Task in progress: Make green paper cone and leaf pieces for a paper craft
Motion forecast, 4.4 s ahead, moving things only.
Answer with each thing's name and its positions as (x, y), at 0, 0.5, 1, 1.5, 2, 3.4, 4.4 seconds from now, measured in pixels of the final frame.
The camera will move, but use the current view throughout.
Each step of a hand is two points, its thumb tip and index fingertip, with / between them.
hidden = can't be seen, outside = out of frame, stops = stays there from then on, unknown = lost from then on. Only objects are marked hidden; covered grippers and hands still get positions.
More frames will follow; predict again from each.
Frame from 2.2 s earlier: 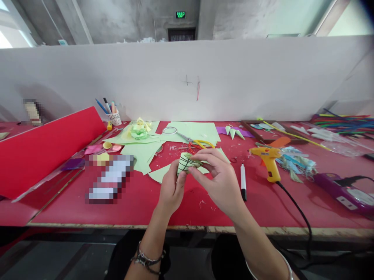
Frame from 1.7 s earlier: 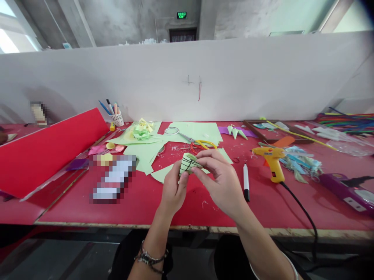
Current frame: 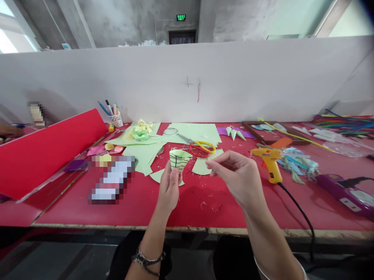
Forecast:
green paper cone with black grid lines: (179, 162) (184, 164) (190, 164) (190, 164) (189, 163) (183, 170) (180, 168)
left hand: (177, 166)/(182, 171) (177, 166)/(185, 167) (182, 171)/(187, 162) (183, 170)/(188, 163) (184, 169)/(189, 162) (192, 178)/(190, 173) (196, 172)/(189, 174)
right hand: (209, 162)/(211, 167) (204, 164)/(200, 159) (190, 172)/(190, 171) (192, 171)/(188, 170) (194, 168)/(192, 169) (193, 181)/(183, 182) (218, 159)/(221, 177)

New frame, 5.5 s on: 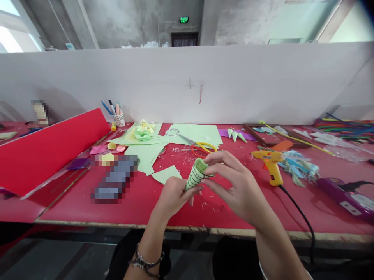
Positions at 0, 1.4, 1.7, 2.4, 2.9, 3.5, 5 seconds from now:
green paper cone with black grid lines: (196, 173) (204, 162) (204, 162) (205, 161) (203, 157) (194, 168) (191, 166)
left hand: (202, 187)/(197, 200) (197, 177)/(194, 188) (197, 177)/(194, 191) (195, 174)/(193, 187) (186, 172)/(187, 178) (194, 177)/(191, 174) (193, 175)/(188, 172)
right hand: (207, 178)/(206, 178) (212, 162)/(212, 164) (214, 160)/(212, 163) (216, 159)/(214, 162) (214, 160)/(217, 164) (205, 167)/(201, 172) (219, 156)/(211, 161)

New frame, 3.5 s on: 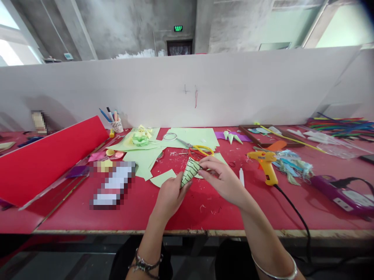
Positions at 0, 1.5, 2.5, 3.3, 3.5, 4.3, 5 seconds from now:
right hand: (200, 170)/(196, 175) (212, 159)/(205, 164) (209, 161)/(210, 167) (210, 159)/(211, 170) (207, 163)/(211, 167) (207, 164)/(210, 169) (210, 161)/(211, 167)

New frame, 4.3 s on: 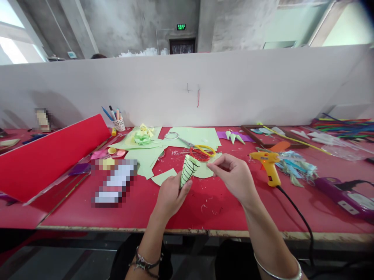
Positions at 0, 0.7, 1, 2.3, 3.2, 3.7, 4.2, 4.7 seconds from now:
right hand: (209, 163)/(212, 168) (213, 161)/(213, 167) (214, 159)/(209, 160) (216, 158)/(213, 169) unknown

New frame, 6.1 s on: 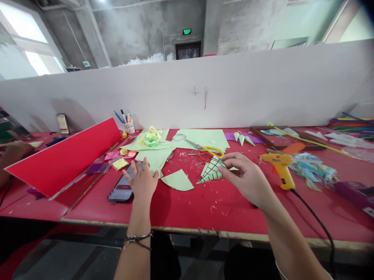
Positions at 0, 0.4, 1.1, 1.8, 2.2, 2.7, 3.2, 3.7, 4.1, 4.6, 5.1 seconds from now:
green paper cone with black grid lines: (211, 170) (208, 171) (203, 176) (202, 179) (201, 178) (198, 178) (197, 178) (197, 178) (196, 177) (202, 176) (214, 167)
left hand: (155, 171)/(146, 159) (167, 164)/(162, 154) (209, 185)/(211, 176) (203, 189)/(207, 175) (202, 187)/(206, 179) (201, 184)/(203, 176) (201, 183)/(202, 178) (199, 184)/(200, 178) (199, 183)/(198, 176) (207, 183)/(204, 188) (207, 180)/(207, 196)
right hand: (220, 167)/(223, 175) (214, 169)/(217, 173) (208, 173)/(205, 174) (198, 186)/(209, 193) (199, 184)/(208, 192) (203, 180)/(201, 192) (201, 179)/(203, 190) (205, 177)/(205, 185) (206, 175)/(205, 182) (209, 172)/(208, 177) (220, 166)/(222, 170)

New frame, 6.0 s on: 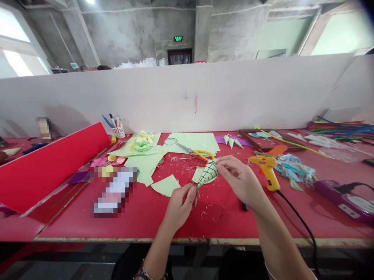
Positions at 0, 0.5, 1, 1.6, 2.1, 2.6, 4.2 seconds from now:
green paper cone with black grid lines: (207, 173) (203, 170) (175, 161) (185, 169) (175, 173) (176, 171) hidden
left hand: (195, 187)/(197, 202) (190, 182)/(190, 194) (167, 174)/(171, 185) (179, 182)/(180, 190) (175, 185)/(172, 196) (174, 186)/(175, 192) unknown
right hand: (218, 166)/(215, 171) (219, 166)/(217, 167) (215, 171)/(212, 174) (212, 179)/(212, 183) (192, 177)/(200, 188) (178, 166)/(175, 160) unknown

